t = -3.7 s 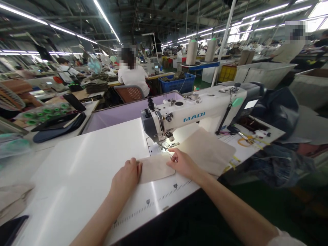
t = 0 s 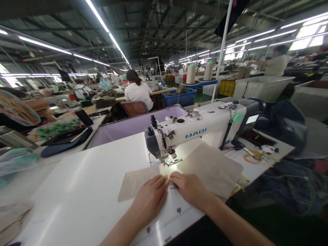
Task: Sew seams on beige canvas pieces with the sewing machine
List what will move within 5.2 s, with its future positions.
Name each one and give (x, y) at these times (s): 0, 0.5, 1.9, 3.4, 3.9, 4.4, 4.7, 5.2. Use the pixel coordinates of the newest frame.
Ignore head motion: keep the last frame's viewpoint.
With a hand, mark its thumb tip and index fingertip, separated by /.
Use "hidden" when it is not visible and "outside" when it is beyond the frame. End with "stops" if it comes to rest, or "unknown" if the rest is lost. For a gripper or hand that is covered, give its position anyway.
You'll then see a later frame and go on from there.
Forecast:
beige canvas piece: (145, 180) (142, 169) (138, 169) (168, 203) (166, 193) (164, 181) (161, 178) (138, 145)
small metal thread snips: (174, 186) (171, 176) (172, 181) (172, 184) (172, 184) (170, 178) (173, 183) (213, 190)
left hand: (166, 190)/(173, 181) (163, 178)/(166, 173) (160, 171)/(161, 162) (163, 179)/(168, 173) (167, 189)/(171, 181) (164, 181)/(168, 174) (170, 197)/(170, 185) (148, 171)/(149, 165)
right hand: (174, 183)/(169, 184) (171, 175)/(167, 177) (174, 180)/(167, 178) (173, 185)/(169, 182) (173, 183)/(169, 182) (170, 178)/(166, 176) (174, 182)/(170, 180) (210, 192)/(212, 192)

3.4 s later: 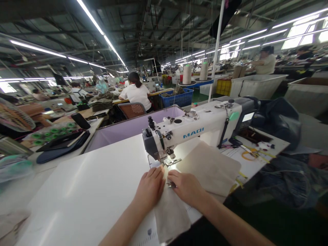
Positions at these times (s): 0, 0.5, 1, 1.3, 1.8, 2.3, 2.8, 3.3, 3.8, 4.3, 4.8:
beige canvas piece: (168, 204) (166, 194) (164, 182) (161, 179) (137, 147) hidden hidden hidden hidden hidden hidden
beige canvas piece: (208, 167) (208, 167) (208, 167) (208, 167) (208, 165) (209, 165) (209, 162) (212, 162) (221, 159) (169, 219) (156, 208)
small metal thread snips: (172, 184) (172, 184) (170, 179) (172, 183) (212, 189) (217, 183) (213, 182) (212, 179) (215, 184) (206, 175) (194, 223)
left hand: (163, 181)/(167, 174) (167, 190)/(171, 181) (164, 182)/(168, 175) (170, 198)/(169, 186) (147, 173)/(149, 166) (198, 196)/(204, 196) (200, 201)/(207, 201) (202, 197)/(208, 193) (177, 187)/(179, 173) (142, 237)/(155, 216) (133, 232)/(145, 219)
right hand: (173, 185)/(169, 183) (172, 184)/(169, 182) (170, 179)/(165, 177) (174, 183)/(170, 181) (210, 191)/(212, 190) (209, 184)/(213, 188) (210, 184)/(211, 186) (211, 178)/(211, 180) (209, 189)/(207, 186) (202, 175)/(199, 172) (193, 235)/(179, 218)

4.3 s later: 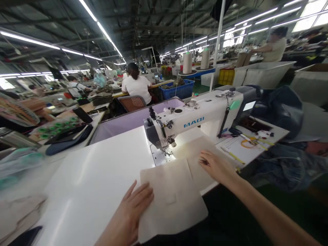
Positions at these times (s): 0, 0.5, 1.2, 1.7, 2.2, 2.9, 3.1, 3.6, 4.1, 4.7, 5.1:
beige canvas piece: (171, 198) (159, 189) (155, 179) (158, 179) (157, 179) (156, 181) (154, 183) (155, 184) (157, 167) (163, 160) (163, 160)
small metal thread snips: (204, 162) (193, 202) (181, 168) (176, 171) (176, 170) (176, 170) (177, 174) (177, 174) (175, 183) (173, 179) (173, 179)
left hand: (147, 213)/(158, 197) (139, 210)/(149, 199) (134, 196)/(139, 191) (134, 190)/(136, 191) (133, 191)/(134, 192) (133, 186)/(133, 189) (130, 186)/(130, 196) (129, 188)/(131, 190) (153, 162)/(152, 157) (160, 153)/(159, 152) (160, 153)/(159, 151)
right hand: (201, 162)/(198, 160) (192, 211)/(179, 198) (175, 169)/(176, 163) (172, 170)/(173, 175) (171, 168)/(173, 174) (173, 170)/(173, 175) (176, 173)/(172, 174) (176, 173)/(172, 174) (175, 181)/(172, 179) (173, 179)/(170, 175) (173, 178)/(171, 175)

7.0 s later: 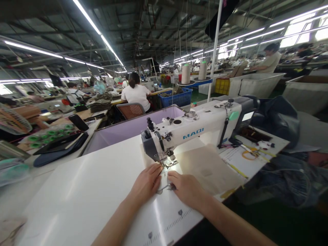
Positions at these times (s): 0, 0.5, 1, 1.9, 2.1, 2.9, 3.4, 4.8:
beige canvas piece: (150, 160) (149, 159) (149, 159) (141, 197) (142, 197) (143, 194) (143, 189) (138, 176)
small metal thread snips: (171, 187) (172, 188) (172, 188) (173, 188) (173, 191) (173, 188) (173, 188) (175, 181)
left hand: (160, 176)/(165, 169) (160, 176)/(165, 168) (160, 175)/(164, 167) (160, 181)/(166, 181) (163, 182)/(168, 176) (164, 180)/(167, 171) (166, 191)/(171, 182) (159, 175)/(163, 168)
right hand: (174, 186)/(169, 183) (174, 186)/(168, 183) (174, 187)/(169, 184) (175, 189)/(168, 184) (174, 191)/(169, 188) (174, 188)/(170, 185) (175, 188)/(170, 184) (178, 181)/(171, 177)

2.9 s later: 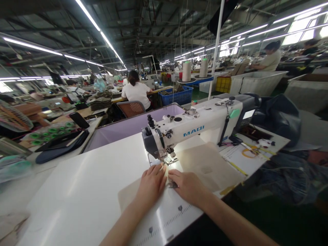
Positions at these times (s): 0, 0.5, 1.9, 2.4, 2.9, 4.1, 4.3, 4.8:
beige canvas piece: (143, 191) (144, 185) (139, 173) (158, 182) (156, 187) (142, 185) stops
small metal thread snips: (173, 184) (173, 185) (175, 178) (182, 171) (176, 172) (172, 179) (171, 179) (172, 182)
left hand: (164, 177)/(167, 168) (166, 187)/(171, 179) (160, 172)/(163, 165) (138, 183)/(136, 188) (136, 186)/(133, 192) (165, 178)/(168, 166) (165, 178)/(168, 166) (166, 182)/(168, 170)
right hand: (174, 185)/(170, 182) (175, 185)/(170, 181) (178, 178)/(171, 174) (178, 170)/(175, 169) (172, 177)/(168, 165) (172, 178)/(167, 177) stops

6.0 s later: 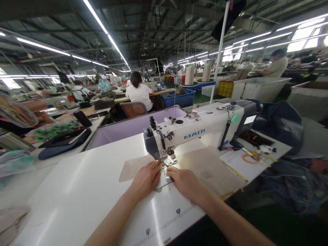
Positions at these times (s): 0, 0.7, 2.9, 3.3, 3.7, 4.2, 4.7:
beige canvas piece: (140, 167) (140, 167) (164, 184) (149, 157) (140, 137) hidden hidden
beige canvas piece: (208, 172) (208, 172) (208, 172) (208, 170) (198, 188) (162, 205) (158, 189)
small metal thread snips: (170, 178) (170, 179) (176, 177) (199, 200) (193, 219) (195, 217) (186, 182)
left hand: (160, 172)/(165, 168) (160, 171)/(164, 167) (167, 203)/(171, 188) (151, 175)/(153, 168) (172, 209)/(188, 198) (133, 219)/(145, 209) (135, 194)/(136, 201)
right hand: (171, 178)/(166, 179) (172, 179)/(165, 179) (176, 178)/(172, 177) (202, 204)/(199, 202) (186, 219)/(187, 219) (193, 227)/(186, 217) (178, 181)/(181, 176)

